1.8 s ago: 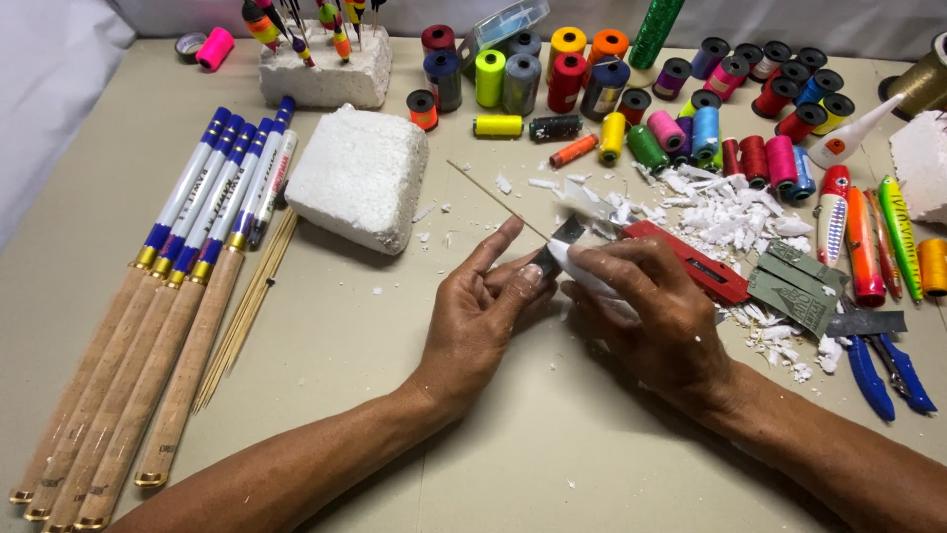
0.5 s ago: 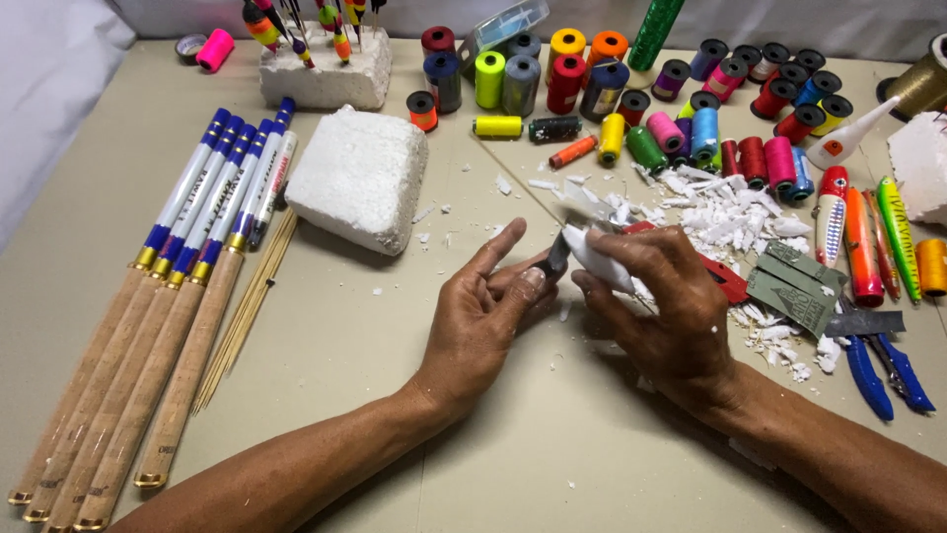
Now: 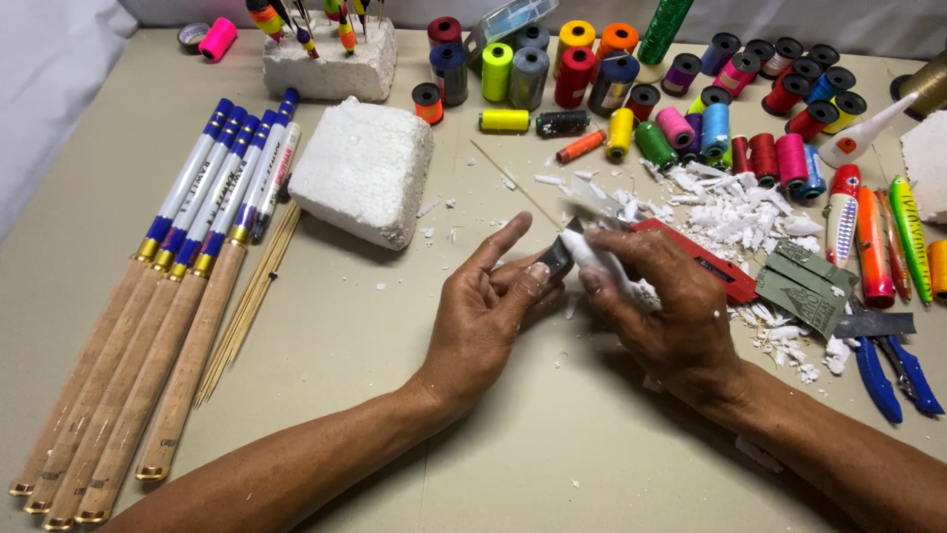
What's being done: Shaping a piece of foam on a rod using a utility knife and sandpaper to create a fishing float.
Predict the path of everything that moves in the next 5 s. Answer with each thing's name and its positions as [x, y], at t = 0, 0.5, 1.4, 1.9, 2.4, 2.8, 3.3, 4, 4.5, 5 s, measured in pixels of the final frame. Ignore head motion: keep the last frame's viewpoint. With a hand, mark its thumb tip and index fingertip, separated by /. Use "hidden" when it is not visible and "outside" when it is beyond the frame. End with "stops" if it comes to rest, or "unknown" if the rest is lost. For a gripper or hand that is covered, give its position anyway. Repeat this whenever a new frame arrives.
right hand: [585, 273]/[589, 237] [593, 267]/[586, 235] [580, 278]/[579, 244] [602, 256]/[592, 228] [598, 261]/[588, 230] [603, 255]/[588, 231] [604, 255]/[580, 228] [587, 281]/[578, 241] [595, 255]/[587, 226] [585, 271]/[573, 241]

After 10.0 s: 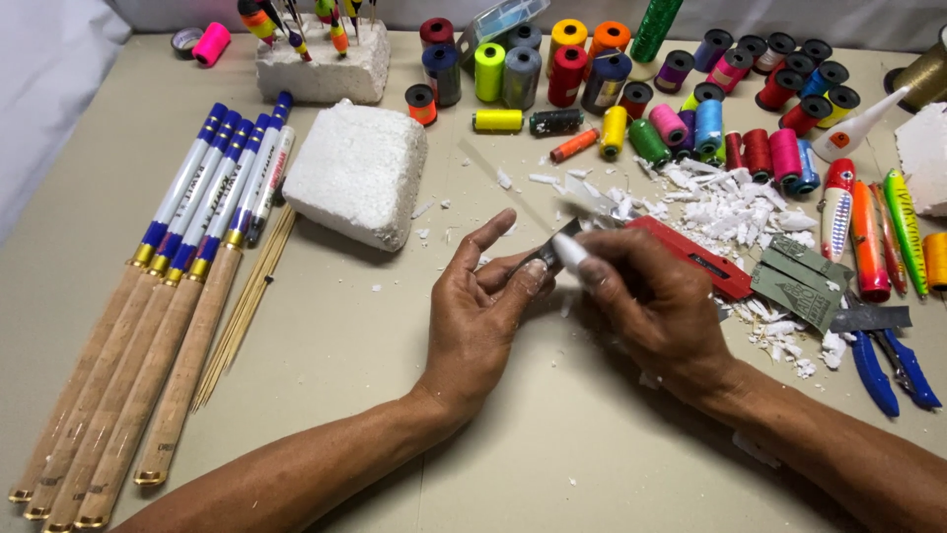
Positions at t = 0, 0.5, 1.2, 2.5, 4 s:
white foam float on a thin bamboo stick: [570, 252] [568, 258] [561, 271] [571, 260] [570, 264]
right hand: [590, 265]/[575, 245] [585, 270]/[572, 252] [574, 280]/[562, 262] [568, 275]/[580, 246] [579, 286]/[578, 259]

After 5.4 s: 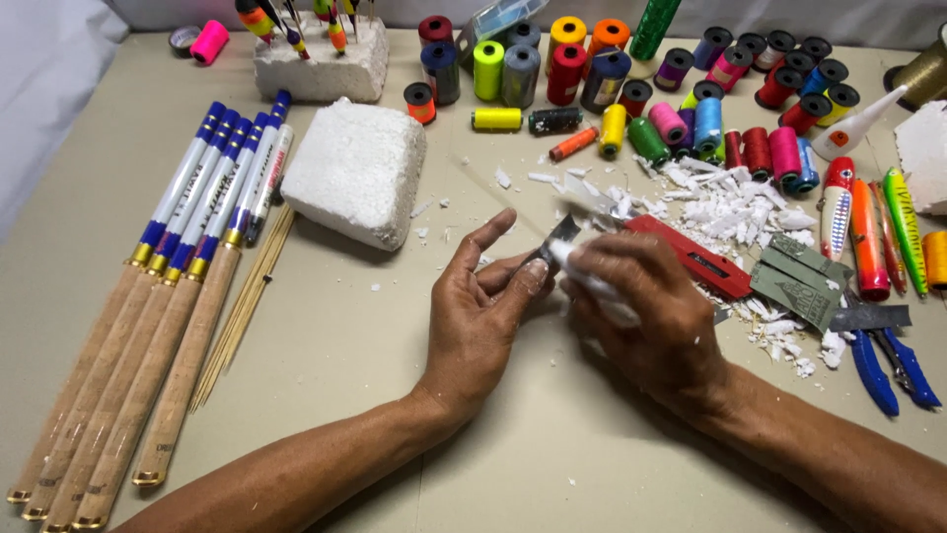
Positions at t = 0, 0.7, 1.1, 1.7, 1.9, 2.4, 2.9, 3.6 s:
right hand: [570, 289]/[569, 257] [575, 281]/[568, 264] [579, 276]/[581, 246] [574, 284]/[571, 262] [569, 280]/[564, 261] [577, 276]/[574, 251] [583, 270]/[583, 243] [578, 282]/[577, 262]

